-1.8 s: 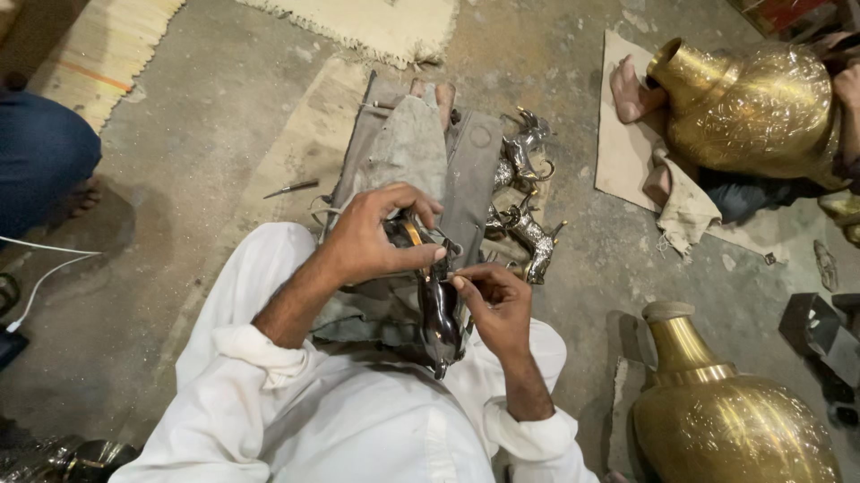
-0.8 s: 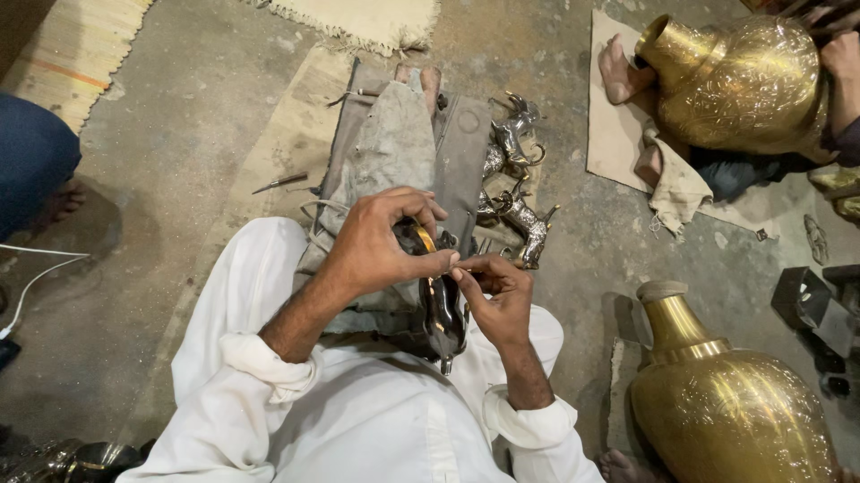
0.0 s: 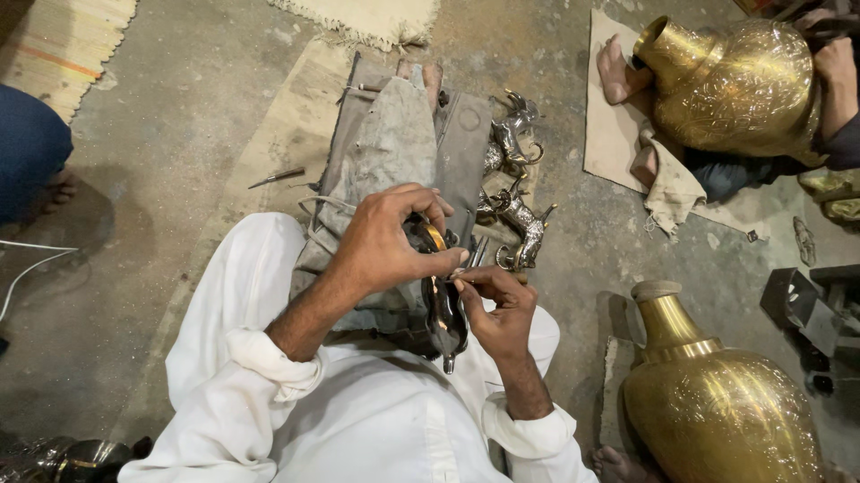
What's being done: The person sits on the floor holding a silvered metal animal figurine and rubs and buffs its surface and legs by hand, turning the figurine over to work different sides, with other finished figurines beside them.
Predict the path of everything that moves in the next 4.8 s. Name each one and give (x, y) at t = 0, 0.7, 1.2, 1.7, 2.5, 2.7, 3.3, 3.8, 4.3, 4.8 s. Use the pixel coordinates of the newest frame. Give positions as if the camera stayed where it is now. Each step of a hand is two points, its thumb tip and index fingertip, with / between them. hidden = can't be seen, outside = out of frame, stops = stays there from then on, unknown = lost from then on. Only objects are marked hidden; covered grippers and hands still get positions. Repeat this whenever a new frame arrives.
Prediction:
dark silvered ram figurine with gold horns: (441, 293) (442, 291) (444, 289) (458, 251) (477, 286) (509, 285) (438, 286) (432, 294) stops
small hand engraving tool: (470, 278) (482, 284) (479, 283) (551, 319) hidden hidden hidden (489, 272) (482, 270) (481, 264)
left hand: (455, 257)/(432, 232) (465, 256)/(440, 229) (468, 253)/(444, 229) (468, 183)/(437, 186) (466, 292)/(471, 280) (417, 276)/(422, 244) (443, 213)/(457, 212) (438, 221)/(450, 214) (433, 216)/(443, 232) (435, 216)/(446, 233)
right hand: (460, 282)/(461, 277) (458, 288)/(460, 282) (457, 290)/(459, 285) (573, 309)/(547, 314) (501, 256)/(485, 250) (544, 251)/(506, 242) (443, 259)/(432, 268) (488, 275)/(493, 261) (461, 273)/(467, 260) (465, 262)/(468, 251)

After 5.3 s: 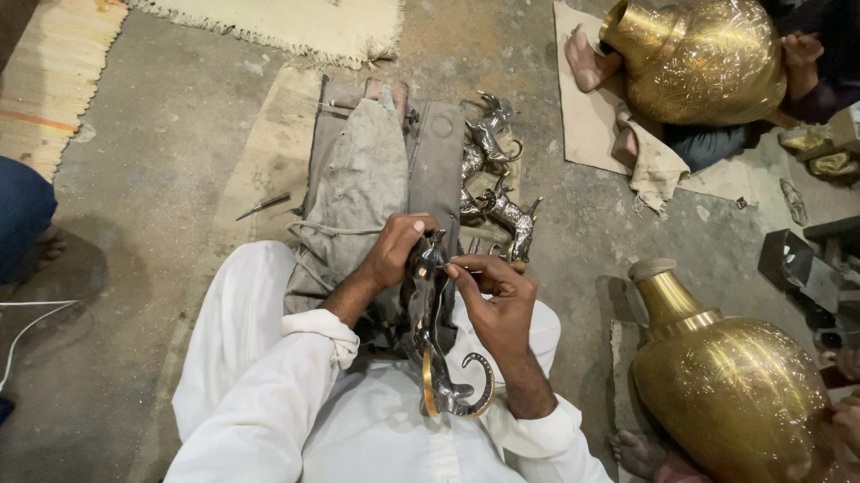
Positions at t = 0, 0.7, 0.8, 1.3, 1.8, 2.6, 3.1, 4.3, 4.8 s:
small hand engraving tool: (470, 268) (475, 281) (475, 282) (475, 291) (475, 296) (470, 304) (469, 309) (471, 269) (470, 281)
right hand: (453, 270)/(454, 258) (450, 284)/(451, 277) (451, 286)/(452, 280) (449, 298)/(451, 290) (449, 299)/(453, 289) (445, 310)/(448, 302) (444, 318)/(446, 312) (451, 275)/(453, 266) (447, 285)/(449, 276)

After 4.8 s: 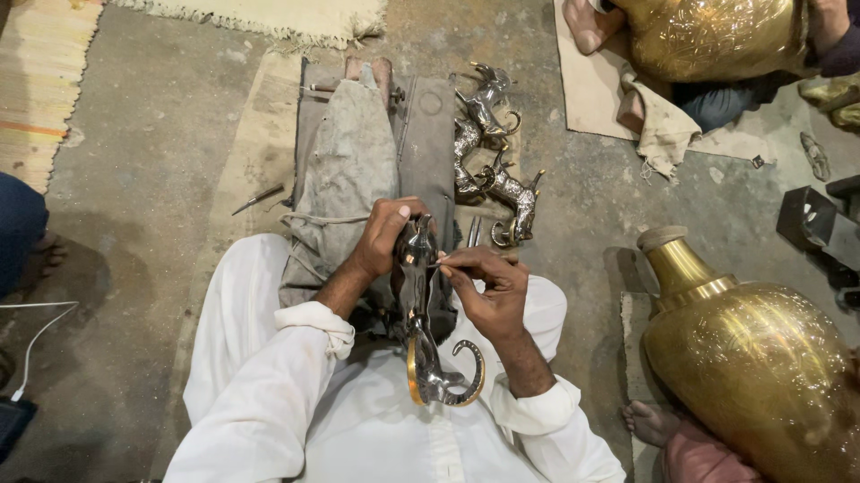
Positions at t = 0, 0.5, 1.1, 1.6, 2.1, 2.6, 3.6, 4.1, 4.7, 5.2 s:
small hand engraving tool: (468, 263) (465, 271) (464, 278) (464, 283) (464, 289) (464, 288) (466, 251) (466, 265) (463, 276) (460, 280)
right hand: (445, 269)/(446, 260) (442, 275)/(443, 272) (443, 283)/(444, 275) (440, 289)/(442, 282) (437, 295)/(439, 292) (440, 295)/(441, 291) (446, 254)/(445, 246) (440, 270)/(442, 263) (437, 281)/(440, 276) (435, 284)/(438, 278)

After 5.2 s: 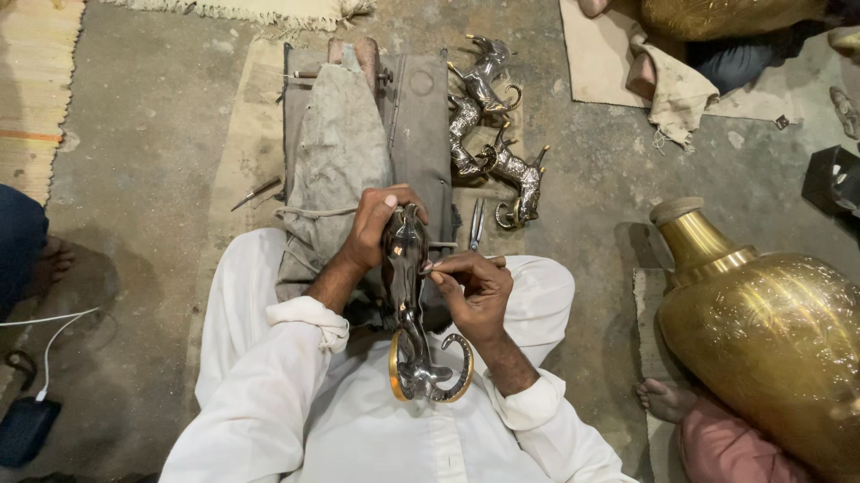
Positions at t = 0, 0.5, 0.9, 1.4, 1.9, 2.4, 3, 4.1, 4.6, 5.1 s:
dark silvered ram figurine with gold horns: (404, 283) (405, 284) (406, 283) (409, 285) (445, 280) (445, 280) (459, 268) (412, 230) (404, 243) (402, 244)
small hand engraving tool: (460, 268) (460, 273) (461, 277) (462, 273) (454, 189) (465, 183) (502, 196) (470, 243) (446, 222) (445, 225)
left hand: (393, 200)/(423, 218) (393, 201)/(422, 218) (393, 199)/(422, 217) (396, 202)/(425, 218) (442, 208)/(449, 201) (468, 393)/(460, 329) (471, 331)/(464, 316) (450, 154)/(439, 168) (433, 187)/(415, 176) (434, 193)/(420, 181)
right hand: (435, 273)/(438, 267) (433, 279)/(435, 276) (432, 285)/(434, 283) (441, 285)/(441, 282) (436, 212)/(440, 174) (472, 204)/(462, 171) (505, 218)/(504, 185) (463, 248)/(467, 233) (431, 227)/(433, 215) (429, 227)/(428, 220)

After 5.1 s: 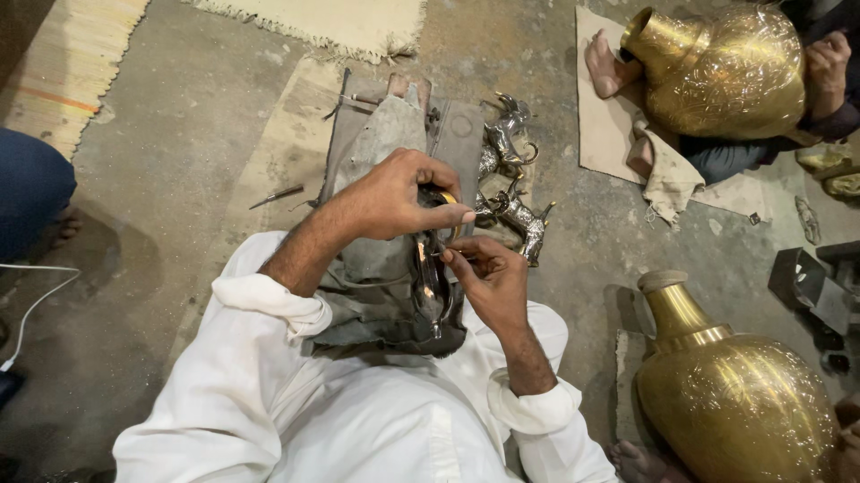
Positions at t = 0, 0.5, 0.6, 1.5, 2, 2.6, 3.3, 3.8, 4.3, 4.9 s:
small hand engraving tool: (464, 255) (461, 258) (463, 261) (466, 267) (463, 270) (463, 279) (472, 288) (474, 297) (473, 283) (467, 256)
left hand: (469, 222)/(454, 210) (465, 222)/(450, 213) (465, 222)/(449, 212) (462, 220)/(446, 211) (458, 221)/(436, 214) (460, 221)/(436, 213) (466, 220)/(443, 214) (467, 219)/(444, 212) (466, 219)/(444, 213) (453, 224)/(436, 217)
right hand: (448, 254)/(448, 248) (449, 258)/(449, 252) (448, 261)/(448, 255) (449, 265)/(447, 260) (447, 268)/(447, 266) (450, 281)/(449, 277) (456, 297)/(455, 293) (458, 304)/(457, 302) (464, 286)/(465, 282) (450, 252)/(450, 248)

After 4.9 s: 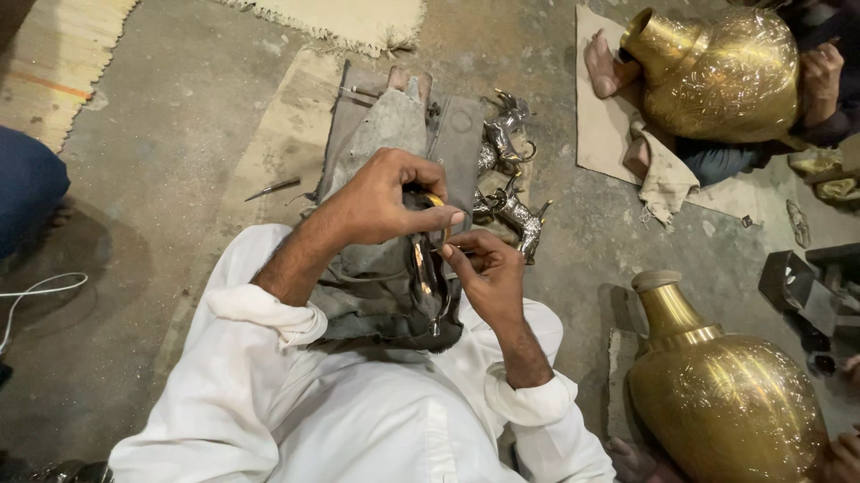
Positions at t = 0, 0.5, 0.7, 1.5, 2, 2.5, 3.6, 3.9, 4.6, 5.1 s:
dark silvered ram figurine with gold horns: (426, 264) (427, 263) (428, 263) (426, 262) (427, 262) (427, 262) (492, 299) (455, 295) (455, 254) (429, 249)
small hand engraving tool: (465, 252) (463, 257) (463, 260) (464, 272) (464, 282) (471, 287) hidden hidden hidden hidden
cloth-wrapped wooden vise: (371, 251) (371, 251) (371, 251) (371, 251) (371, 251) (371, 251) (371, 251) (371, 251) (381, 192) (395, 213)
left hand: (452, 219)/(434, 212) (450, 221)/(432, 214) (449, 221)/(432, 214) (449, 219)/(429, 213) (449, 220)/(430, 213) (450, 221)/(433, 215) (508, 323)/(507, 295) (478, 404)/(484, 387) (380, 243)/(382, 187) (396, 291)/(392, 228)
right hand: (447, 248)/(447, 244) (445, 255)/(445, 248) (444, 258)/(445, 253) (445, 272)/(446, 268) (449, 283)/(448, 277) (454, 296)/(454, 292) (450, 309)/(443, 286) (444, 323)/(452, 289) (486, 258)/(489, 216) (462, 254)/(460, 210)

